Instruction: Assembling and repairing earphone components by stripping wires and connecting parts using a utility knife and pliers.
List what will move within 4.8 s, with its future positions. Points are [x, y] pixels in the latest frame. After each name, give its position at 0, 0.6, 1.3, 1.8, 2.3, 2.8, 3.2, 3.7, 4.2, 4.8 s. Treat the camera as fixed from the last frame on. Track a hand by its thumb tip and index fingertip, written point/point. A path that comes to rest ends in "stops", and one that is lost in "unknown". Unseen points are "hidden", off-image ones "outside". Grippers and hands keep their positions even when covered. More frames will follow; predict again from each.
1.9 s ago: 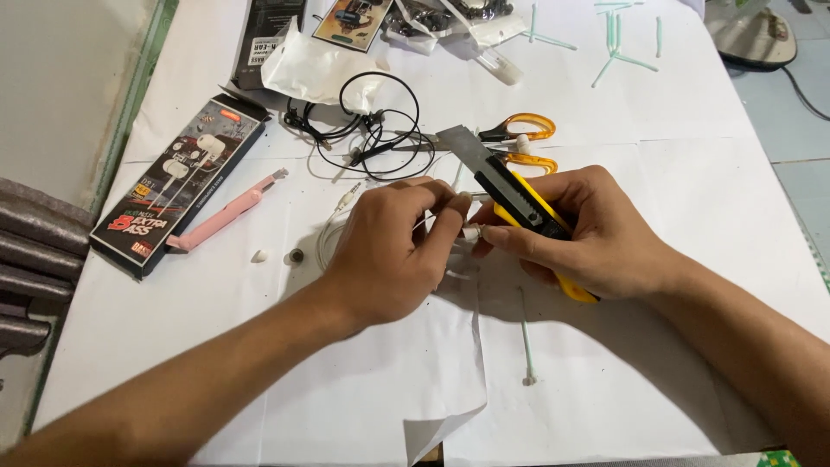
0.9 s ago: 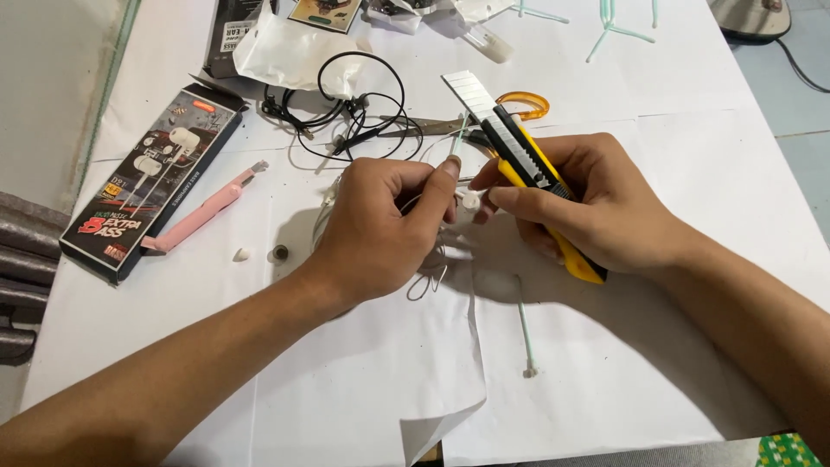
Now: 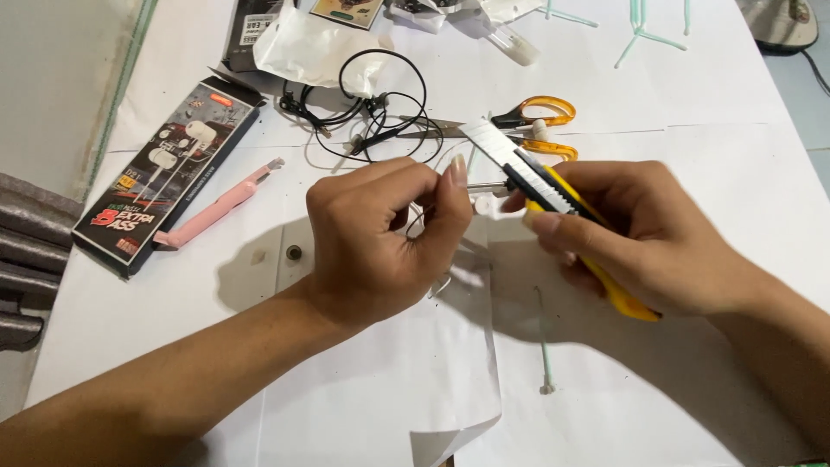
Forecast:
yellow and black utility knife: [560, 210] [545, 217] [545, 216] [548, 211] [545, 208] [569, 215] [560, 244] [550, 243] [546, 216] [553, 217]
white wired earphones: [475, 204] [500, 226] [501, 227] [504, 224] [500, 215] [471, 189] [463, 173] [452, 160] [448, 146] [455, 149]
left hand: [458, 165]/[418, 233] [490, 189]/[447, 241] [486, 188]/[439, 239] [502, 187]/[461, 231] [504, 202]/[467, 246] [455, 169]/[440, 223] [449, 158]/[446, 214] [437, 153]/[443, 192] [432, 146]/[449, 164] [447, 145]/[450, 173]
right hand: [534, 219]/[503, 216] [512, 231]/[488, 228] [508, 224]/[519, 254] [501, 241]/[538, 262] [501, 229]/[529, 254] [554, 170]/[546, 231] [537, 209]/[538, 259] [531, 222]/[549, 270] [526, 220]/[552, 270] [526, 220]/[574, 257]

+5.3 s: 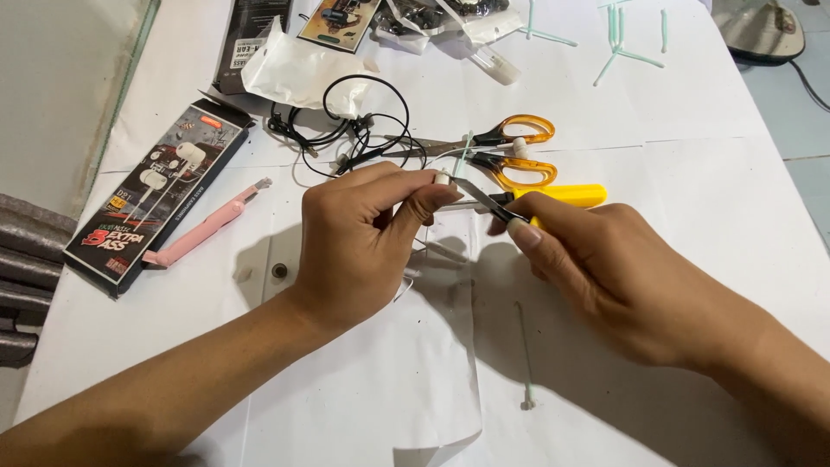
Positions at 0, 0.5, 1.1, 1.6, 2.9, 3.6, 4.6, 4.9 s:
yellow and black utility knife: [534, 223] [534, 219] [572, 214] [572, 216] [544, 224] [539, 230] [510, 247] [529, 234]
white wired earphones: [441, 180] [452, 190] [460, 201] [462, 199] [452, 186] [453, 185] [445, 178] [444, 173]
left hand: [449, 190]/[445, 189] [465, 205]/[458, 198] [469, 214]/[456, 203] [463, 204]/[453, 197] [454, 195]/[459, 190] [444, 186]/[464, 212] [444, 181]/[445, 210] [435, 171]/[449, 212]
right hand: [522, 231]/[546, 269] [523, 231]/[532, 255] [557, 214]/[558, 260] [547, 223]/[552, 254] [532, 225]/[548, 271] [523, 234]/[557, 275] [491, 260]/[535, 281] [515, 236]/[523, 286]

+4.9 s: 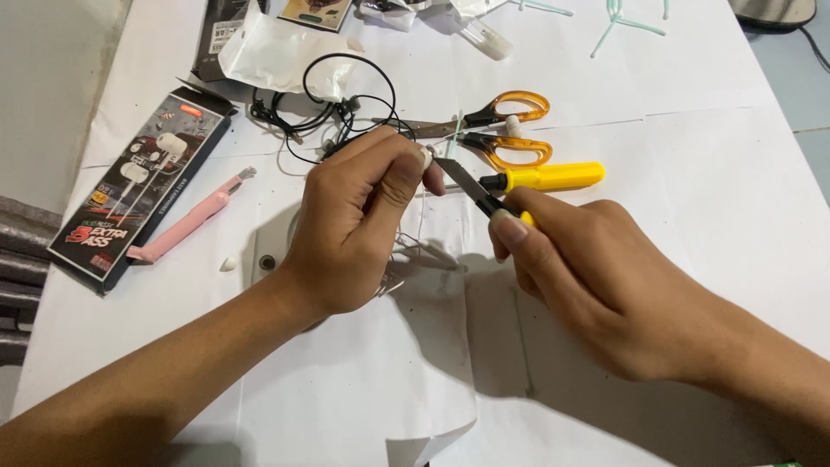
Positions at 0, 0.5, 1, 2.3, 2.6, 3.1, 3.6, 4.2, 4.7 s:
yellow and black utility knife: [519, 218] [515, 219] [514, 223] [509, 219] [556, 172] [525, 307] stops
white wired earphones: [427, 156] [420, 157] [419, 159] [422, 157] [435, 168] [481, 202] [479, 200] [467, 207] [463, 219]
left hand: [415, 154]/[435, 197] [407, 151]/[440, 195] [405, 151]/[447, 197] [406, 157]/[439, 183] [430, 173]/[431, 170] [434, 201]/[462, 207] [427, 215]/[470, 212] [473, 230]/[465, 222] [481, 242]/[484, 230]
right hand: [505, 221]/[515, 273] [502, 221]/[515, 275] [497, 228]/[516, 274] [489, 231]/[529, 264] [537, 179]/[533, 148] [497, 192]/[490, 200] [484, 201]/[487, 221] [475, 204]/[478, 239] [477, 216]/[479, 242]

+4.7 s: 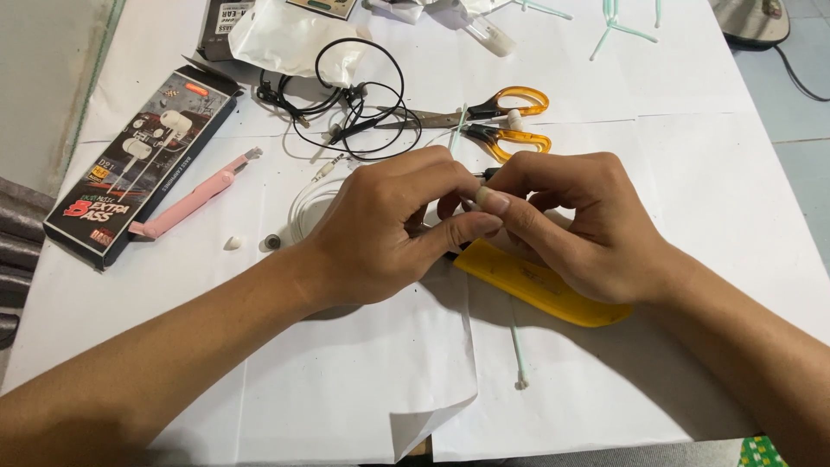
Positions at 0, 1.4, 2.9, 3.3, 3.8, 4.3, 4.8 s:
yellow and black utility knife: [529, 282] [529, 282] [574, 181] [563, 194] [527, 236] [557, 230] [559, 218]
white wired earphones: [473, 198] [481, 198] [445, 175] [445, 185] [448, 192] stops
left hand: [491, 220]/[493, 209] [482, 209]/[480, 204] [427, 174]/[437, 185] [394, 174]/[416, 197] [377, 186]/[402, 217] [407, 167]/[417, 202] [419, 171]/[415, 204]
right hand: [488, 195]/[486, 223] [498, 182]/[497, 213] [565, 189]/[592, 210] [556, 206]/[596, 212] [530, 264]/[566, 267] [558, 252]/[595, 250] [562, 236]/[563, 209]

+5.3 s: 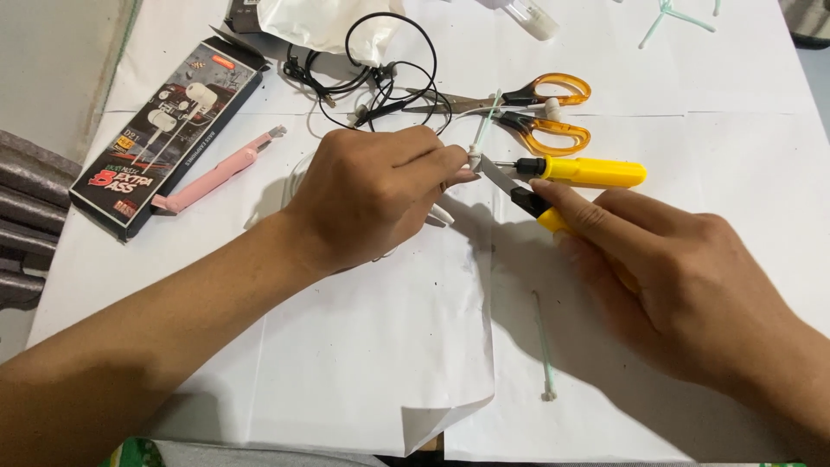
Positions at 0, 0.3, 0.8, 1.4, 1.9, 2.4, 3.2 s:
yellow and black utility knife: [555, 221] [557, 218] [572, 224] [578, 229] stops
left hand: [463, 161]/[453, 169] [461, 157]/[445, 173] [447, 157]/[444, 173] [412, 167]/[449, 179] [452, 168]/[437, 185] [418, 166]/[440, 186] [397, 174]/[431, 191]

